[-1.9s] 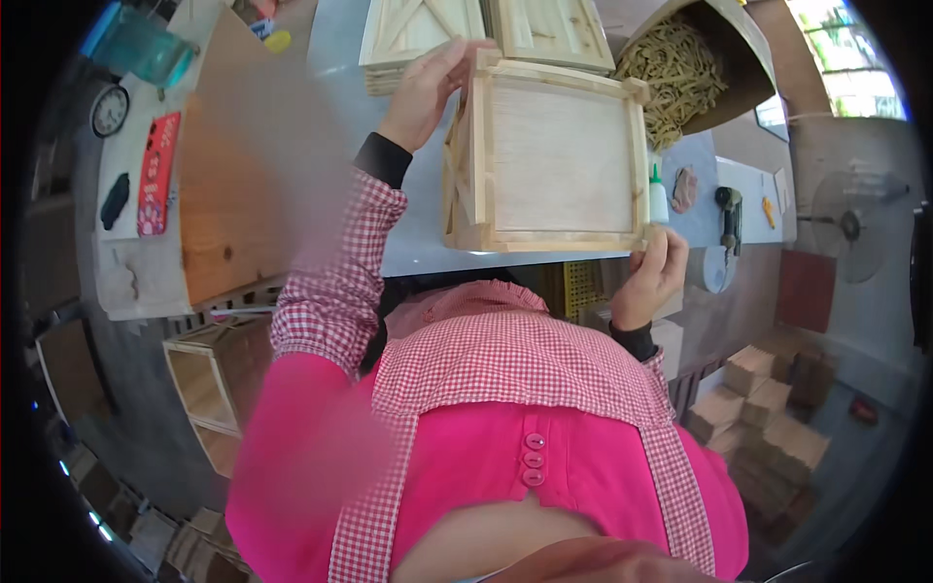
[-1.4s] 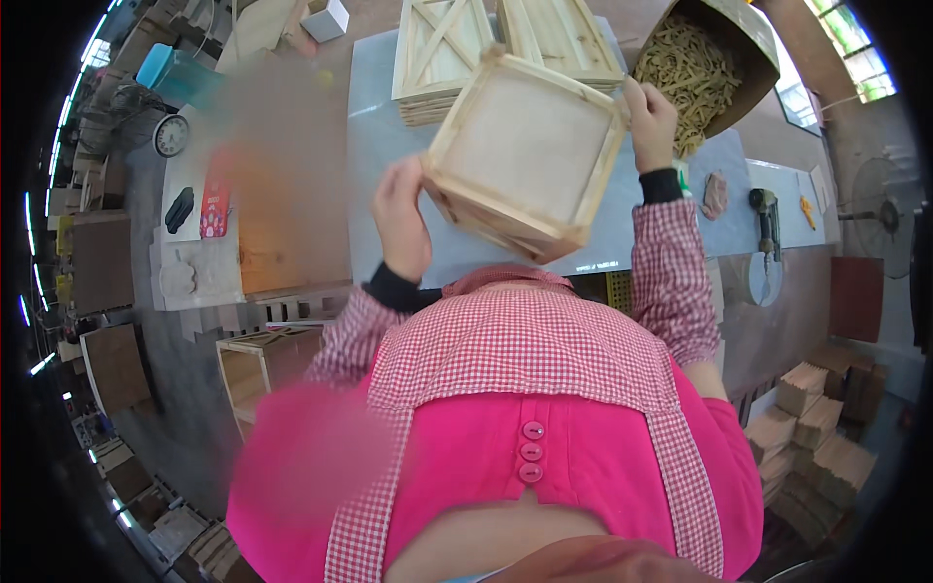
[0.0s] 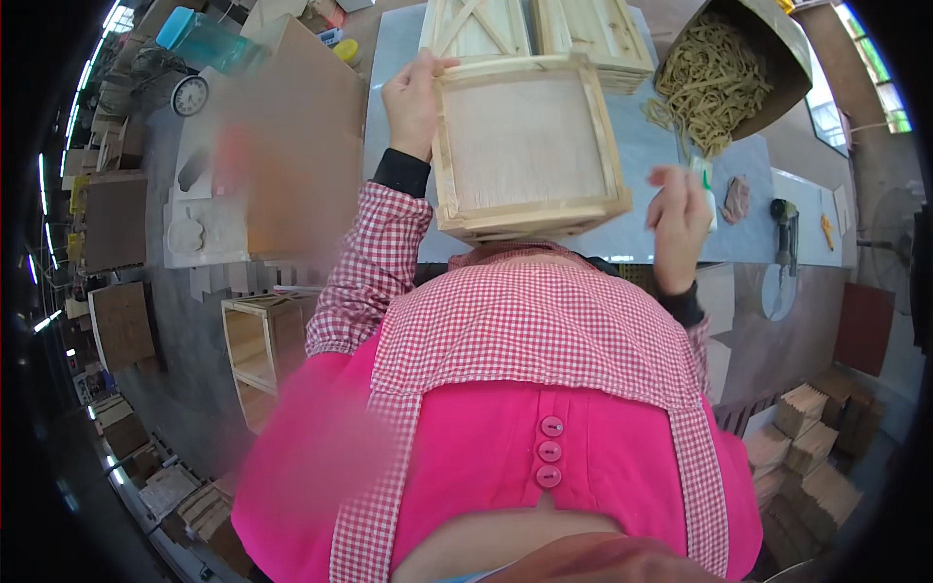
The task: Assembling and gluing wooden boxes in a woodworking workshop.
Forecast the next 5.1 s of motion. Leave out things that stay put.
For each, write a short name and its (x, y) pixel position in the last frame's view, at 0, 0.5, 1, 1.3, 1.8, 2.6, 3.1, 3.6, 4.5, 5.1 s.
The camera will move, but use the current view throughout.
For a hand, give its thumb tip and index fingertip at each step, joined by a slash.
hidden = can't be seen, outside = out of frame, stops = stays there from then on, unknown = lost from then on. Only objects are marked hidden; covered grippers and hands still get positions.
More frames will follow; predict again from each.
tan rubber band: hidden hidden hidden hidden hidden (685, 58) (540, 95) (539, 112) (542, 215) (531, 226)
left hand: (431, 53)/(458, 66) (398, 173)/(427, 170) (476, 46)/(496, 61) (467, 44)/(490, 65) (410, 67)/(428, 80) (484, 45)/(444, 20) (496, 101)/(499, 105) (429, 128)/(414, 130) (461, 223)/(452, 198) (457, 164)/(468, 162)
right hand: (672, 170)/(654, 174) (632, 76)/(636, 95) (630, 76)/(628, 93) (623, 63)/(620, 76) (644, 103)/(642, 99) (679, 13)/(681, 23) (587, 122)/(597, 102) (657, 122)/(682, 124) (635, 199)/(643, 192) (629, 171)/(615, 173)

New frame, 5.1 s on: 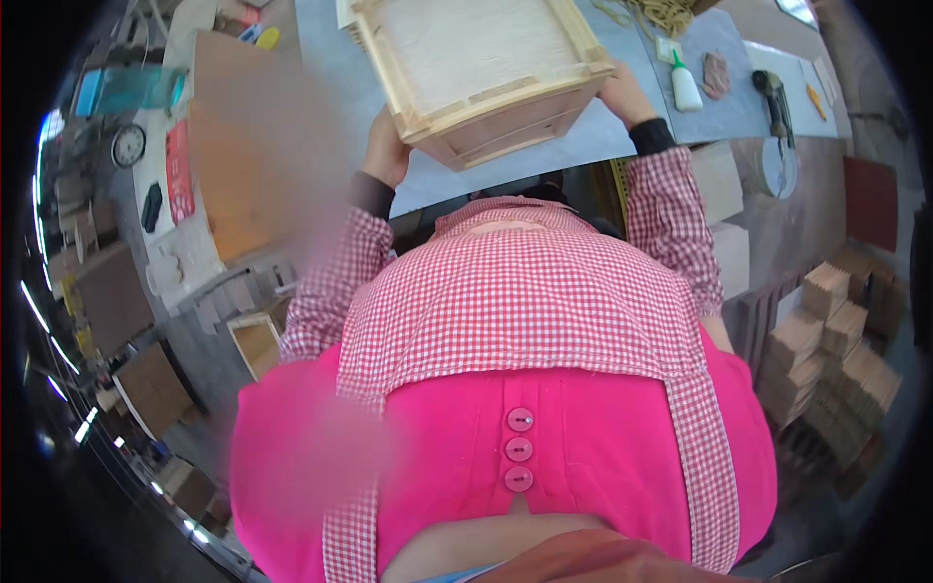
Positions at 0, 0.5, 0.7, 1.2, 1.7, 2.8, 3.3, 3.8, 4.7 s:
wooden box: (484, 70) (446, 74) (440, 78) (459, 73) (493, 59) (464, 74) (466, 69) (431, 77) (518, 35)
tan rubber band: (503, 140) hidden hidden hidden hidden hidden hidden hidden (520, 108)
left hand: (406, 100)/(419, 96) (367, 142)/(378, 136) (363, 152)/(373, 144) (375, 125)/(388, 119) (383, 73)/(393, 74) (371, 79)/(382, 65) (339, 98)/(347, 82) (333, 124)/(355, 117) (341, 11)/outside
right hand: (591, 57)/(578, 64) (555, 83)/(555, 86) (552, 88)/(552, 92) (540, 28)/(544, 26) (584, 131)/(578, 142) (547, 28)/outside (539, 26)/outside (545, 51)/(544, 48) (676, 82)/(636, 40)

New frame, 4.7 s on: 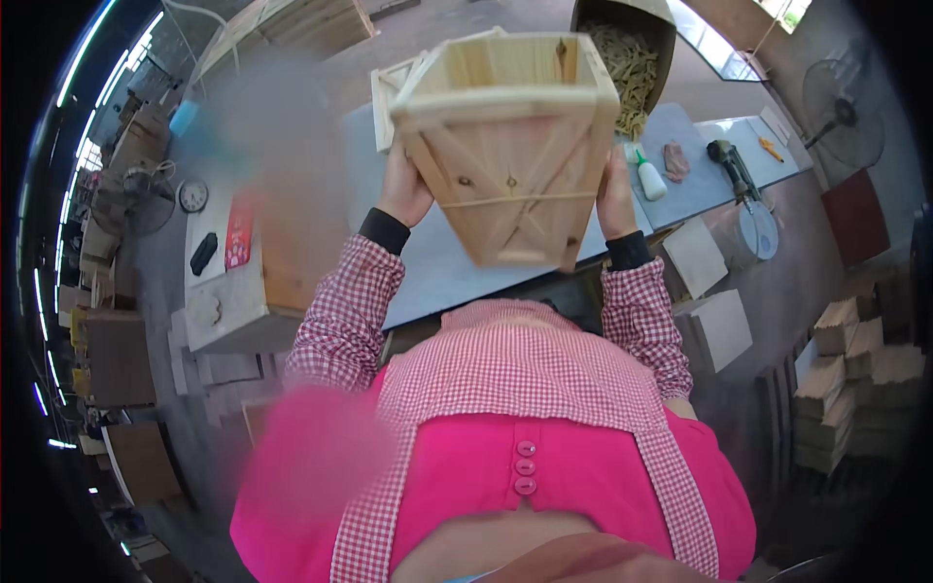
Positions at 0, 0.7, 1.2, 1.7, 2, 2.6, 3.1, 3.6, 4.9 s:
wooden box: (507, 146) (516, 161) (500, 178) (500, 175) (505, 180) (506, 177) (519, 163) (510, 169) (537, 163)
tan rubber band: (513, 200) (478, 194) (457, 191) (464, 166) (465, 180) (421, 168) hidden hidden hidden
left hand: (396, 121)/(435, 116) (416, 166)/(443, 162) (423, 143)/(430, 146) (422, 102)/(428, 104) (418, 120)/(431, 126) (391, 195)/(417, 180) (407, 183)/(403, 163) (514, 120)/(507, 85) (584, 218)/(576, 163)
right hand: (615, 153)/(586, 134) (608, 161)/(600, 150) (419, 128)/(427, 92) (428, 130)/(436, 92) (430, 127)/(435, 92) (419, 124)/(425, 92) (538, 86)/(531, 58) (571, 92)/(562, 75) (552, 198)/(560, 205)

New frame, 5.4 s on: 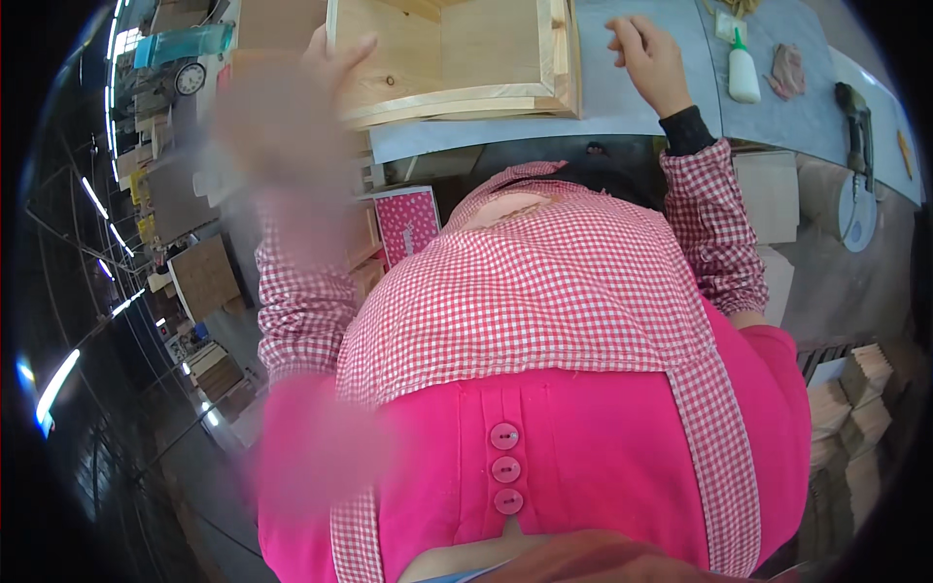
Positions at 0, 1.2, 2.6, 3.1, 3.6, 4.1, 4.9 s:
wooden box: (455, 55) (398, 73) (457, 53) (524, 29) (506, 1) (430, 213) (421, 302)
pink rag: (786, 71) (768, 45) (497, 108) (544, 111) (805, 88) hidden hidden
left hand: (345, 38)/(337, 20) (302, 124)/(299, 107) (336, 76)/(333, 61) (357, 41)/(364, 34) (376, 44)/(391, 37) (345, 352)/(345, 334) (389, 317)/(392, 315)
right hand: (622, 36)/(614, 34) (748, 42)/(759, 38) (487, 111)/(499, 102) (564, 109)/(583, 109) (817, 85)/(828, 104) (634, 4)/(648, 3) (496, 77)/(516, 72)

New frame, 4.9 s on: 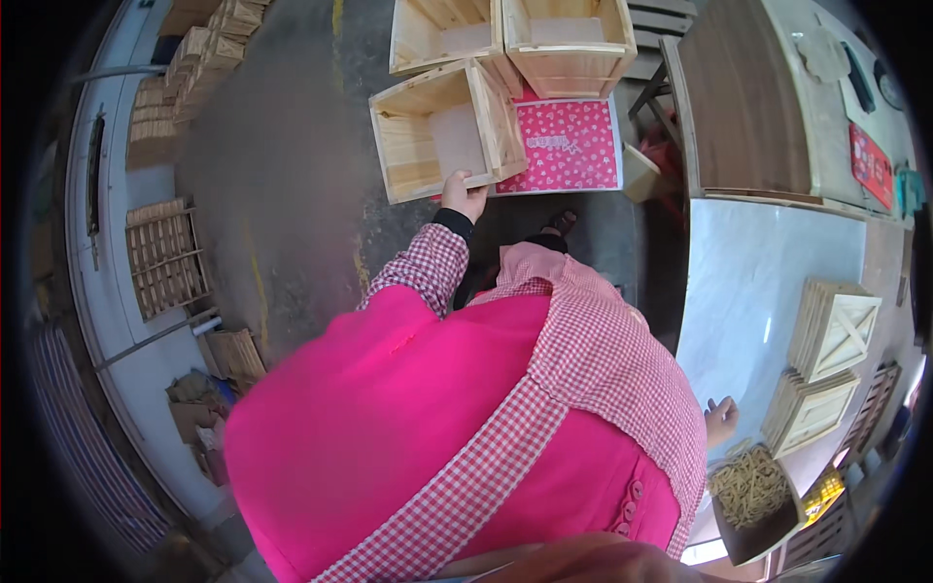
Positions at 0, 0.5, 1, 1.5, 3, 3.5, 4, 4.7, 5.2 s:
wooden box: (446, 131) (463, 133) (428, 78) stops
white glue bottle with green nozzle: (680, 489) (680, 489) (680, 489) (680, 489) (680, 489) (680, 489) (693, 481) (712, 466) (741, 428)
grooved wooden panel: hidden hidden (814, 445) (803, 439) (700, 409) (689, 371) stops
grooved wooden panel: hidden hidden hidden hidden hidden (664, 435) (679, 438) stops
left hand: (466, 169)/(466, 165) (482, 164)/(484, 163) (682, 295)/(699, 279) (774, 452)/(781, 464) (680, 387)/(689, 373) (653, 366)/(660, 355) (651, 355)/(655, 342) (656, 357)/(662, 339) unknown
right hand: (728, 397)/(725, 399) (685, 406)/(682, 407) (583, 394)/(579, 394) (546, 332)/(544, 329) (671, 462)/(674, 463) (733, 398)/(737, 400) (697, 475)/(698, 488) (711, 470)/(711, 470) (744, 426)/(746, 431)

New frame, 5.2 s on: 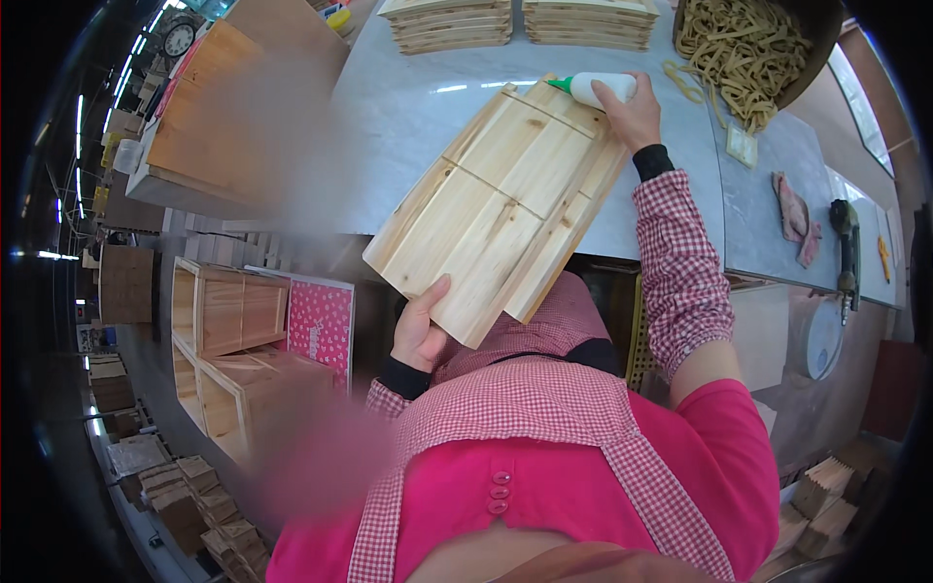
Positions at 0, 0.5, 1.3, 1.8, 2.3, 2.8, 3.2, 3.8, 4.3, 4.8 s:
white glue bottle with green nozzle: (599, 89) (658, 129) (572, 105) (562, 167) (484, 173) (602, 243) (671, 180) (642, 186) (557, 300) (542, 303)
grooved wooden panel: (484, 213) (483, 213) (477, 217) (474, 219) (466, 223) (475, 220) (482, 211) (477, 210) (464, 196) (443, 195)
grooved wooden panel: (576, 211) (571, 220) (555, 236) (545, 245) (533, 255) (549, 245) (552, 228) stops
right hand: (596, 85)/(623, 78) (661, 133)/(677, 108) (577, 109)/(594, 82) (570, 161)/(594, 139) (495, 170)/(509, 136) (614, 241)/(633, 210) (688, 181)/(692, 178) (655, 177)/(665, 172) (575, 288)/(592, 261) (556, 302)/(576, 271)

